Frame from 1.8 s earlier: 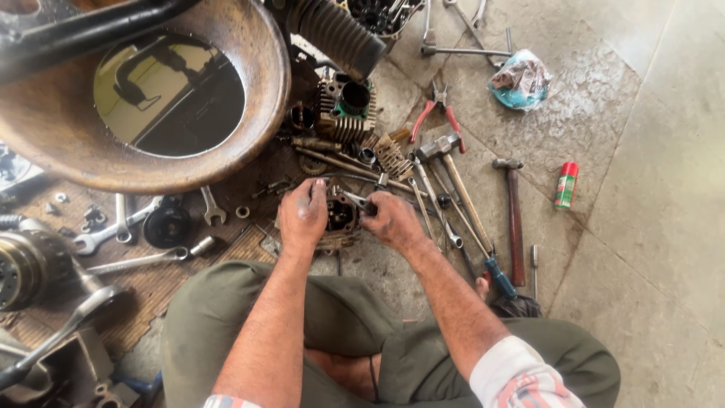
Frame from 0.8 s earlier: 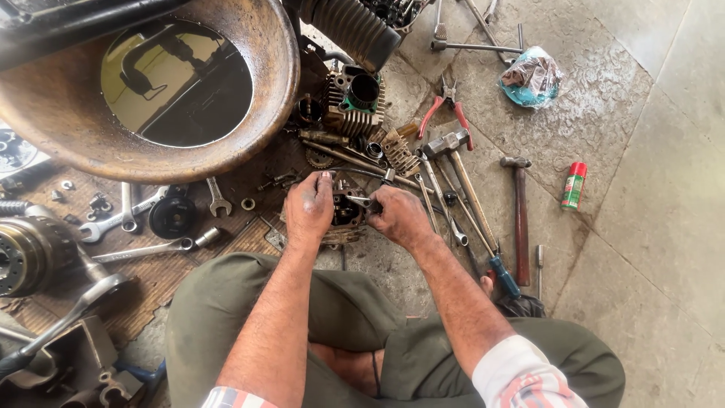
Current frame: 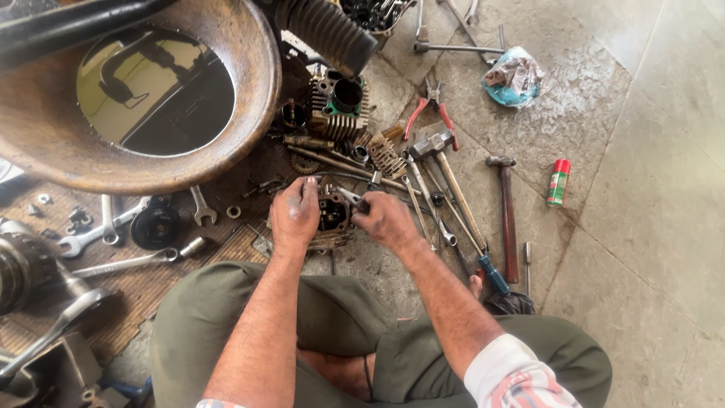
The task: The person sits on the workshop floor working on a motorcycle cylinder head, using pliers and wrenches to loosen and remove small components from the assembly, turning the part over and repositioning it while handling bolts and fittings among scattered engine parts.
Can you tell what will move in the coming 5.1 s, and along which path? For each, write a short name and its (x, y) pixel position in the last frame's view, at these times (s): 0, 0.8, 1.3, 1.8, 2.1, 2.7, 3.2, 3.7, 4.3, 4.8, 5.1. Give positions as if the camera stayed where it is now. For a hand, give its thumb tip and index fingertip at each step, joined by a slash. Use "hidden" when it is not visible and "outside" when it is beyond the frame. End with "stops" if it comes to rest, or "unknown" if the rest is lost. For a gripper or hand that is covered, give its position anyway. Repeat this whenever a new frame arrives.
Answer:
red-handled long-nose pliers: (359, 204) (362, 200) (360, 204) (363, 202) (359, 206) (362, 201) (377, 198) (368, 203) stops

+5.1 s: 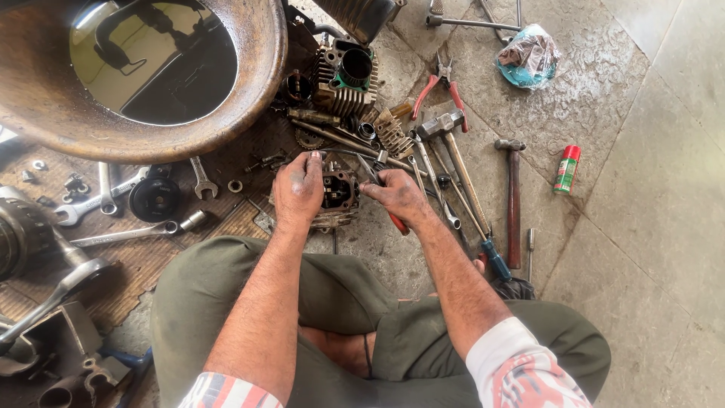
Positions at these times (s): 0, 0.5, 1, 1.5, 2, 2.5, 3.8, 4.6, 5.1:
left hand: (316, 154)/(318, 157) (316, 155)/(318, 159) (337, 194)/(323, 152) stops

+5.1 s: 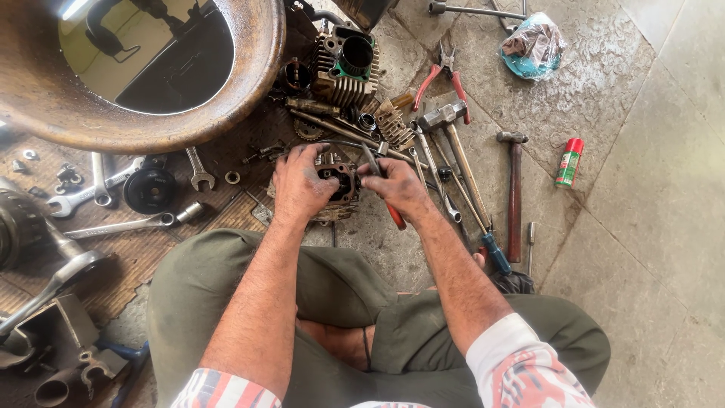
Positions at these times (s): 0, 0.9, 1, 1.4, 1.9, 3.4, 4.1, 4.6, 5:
red-handled long-nose pliers: (379, 177) (387, 172) (385, 174) (367, 167) (355, 168) (367, 173) stops
right hand: (363, 185)/(362, 180) (378, 175)/(372, 174) (376, 177)/(372, 179) (355, 180)/(367, 173) (351, 180)/(356, 177) (359, 185)/(362, 185) stops

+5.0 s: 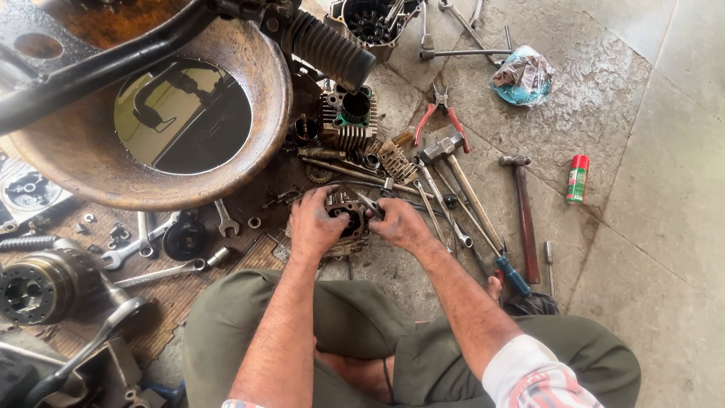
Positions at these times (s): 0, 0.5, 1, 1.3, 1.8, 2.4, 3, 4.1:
red-handled long-nose pliers: (376, 210) (373, 210) (378, 206) (375, 208) (379, 208) (376, 209) (379, 208) (410, 217)
motorcycle cylinder head: (339, 224) (337, 224) (338, 222) (337, 224) (338, 223) (338, 223) (338, 222) (320, 223)
left hand: (346, 219)/(333, 187) (343, 215)/(333, 187) (344, 214)/(332, 188) (342, 215)/(331, 188) (343, 215)/(332, 187) (342, 216)/(332, 188) (344, 213)/(332, 187) (376, 210)/(375, 205)

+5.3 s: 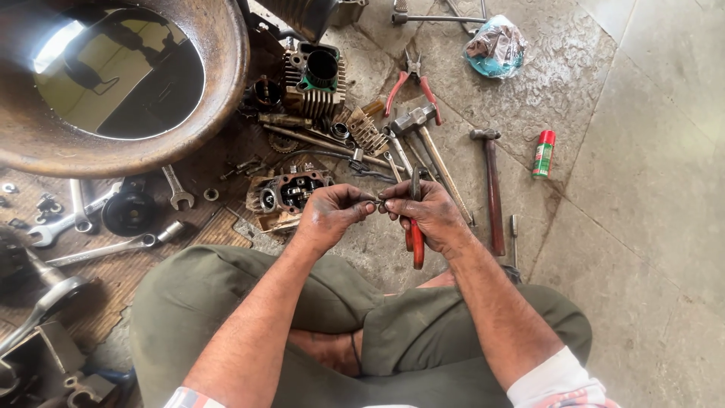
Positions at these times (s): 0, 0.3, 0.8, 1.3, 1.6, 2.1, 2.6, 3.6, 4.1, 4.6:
red-handled long-nose pliers: (416, 215) (408, 216) (400, 208) (398, 214) (397, 210) (400, 218) (397, 213) (396, 219) (392, 216) (393, 211)
small dark metal engine fitting: (379, 203) (375, 203) (369, 197) (370, 200) (367, 199) (368, 199) (368, 196) (369, 195) (363, 193) (364, 191)
left hand: (370, 207)/(371, 202) (370, 204)/(370, 204) (368, 203)/(366, 198) (370, 206)/(365, 199) (367, 203)/(359, 200) (368, 206)/(361, 201) (369, 201)/(360, 196) (367, 198)/(357, 195) stops
right hand: (390, 204)/(386, 196) (383, 205)/(379, 197) (375, 205)/(376, 194) (377, 200)/(383, 210) (375, 200)/(384, 207) (374, 197)/(376, 206) (373, 196)/(374, 201) (374, 191)/(375, 202) (371, 190)/(370, 201) (370, 192)/(369, 195)

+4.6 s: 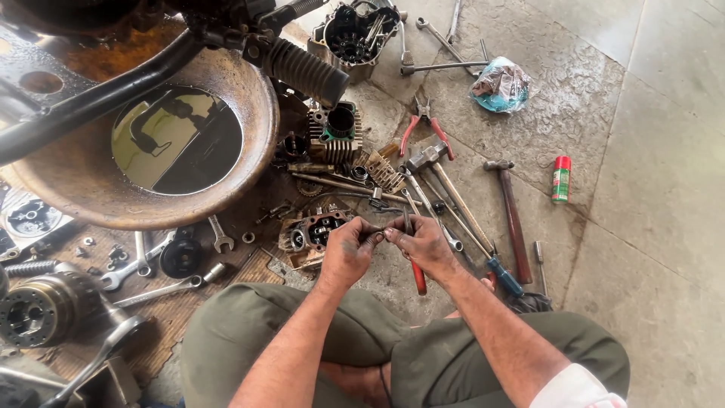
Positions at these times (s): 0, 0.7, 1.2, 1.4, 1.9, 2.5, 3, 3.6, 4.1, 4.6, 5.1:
red-handled long-nose pliers: (412, 247) (414, 257) (412, 256) (416, 258) (410, 258) (412, 258) (409, 260) (407, 251) (398, 248) (394, 254) (389, 260)
left hand: (380, 236)/(373, 233) (380, 236)/(373, 235) (381, 238)/(374, 236) (381, 239)/(374, 237) (381, 239)/(374, 239) (381, 240)/(374, 240) (382, 240)/(374, 236) (321, 210)/(318, 208) (253, 202)/(249, 199) (283, 241)/(275, 234) (272, 240)/(263, 238)
right hand: (388, 231)/(388, 234) (389, 228)/(391, 240) (390, 232)/(393, 244) (390, 232)/(393, 238) (389, 230)/(391, 245) (392, 230)/(392, 243) (387, 230)/(388, 242) (387, 222)/(390, 240) (373, 229)/(381, 244) (367, 239)/(381, 248) (378, 257)/(381, 250)

